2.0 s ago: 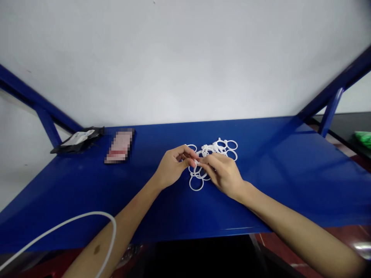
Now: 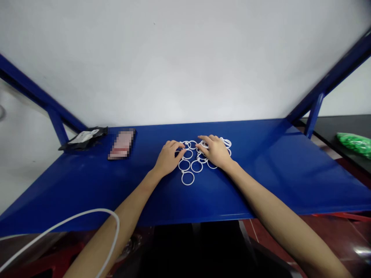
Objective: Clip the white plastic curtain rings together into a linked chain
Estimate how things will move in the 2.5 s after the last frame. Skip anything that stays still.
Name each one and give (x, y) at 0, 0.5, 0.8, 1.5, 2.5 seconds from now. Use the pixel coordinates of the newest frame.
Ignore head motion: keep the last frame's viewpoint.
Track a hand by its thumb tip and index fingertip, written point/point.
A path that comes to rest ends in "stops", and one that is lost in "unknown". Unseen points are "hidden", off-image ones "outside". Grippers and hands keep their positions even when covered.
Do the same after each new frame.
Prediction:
left hand: (184, 149)/(185, 148) (200, 171)/(199, 148) (198, 162)/(195, 144) (197, 151)/(197, 139) (170, 147)/(178, 142)
right hand: (197, 144)/(198, 138) (198, 144)/(199, 136) (198, 146)/(198, 137) (206, 141)/(210, 132) (210, 137)/(214, 127)

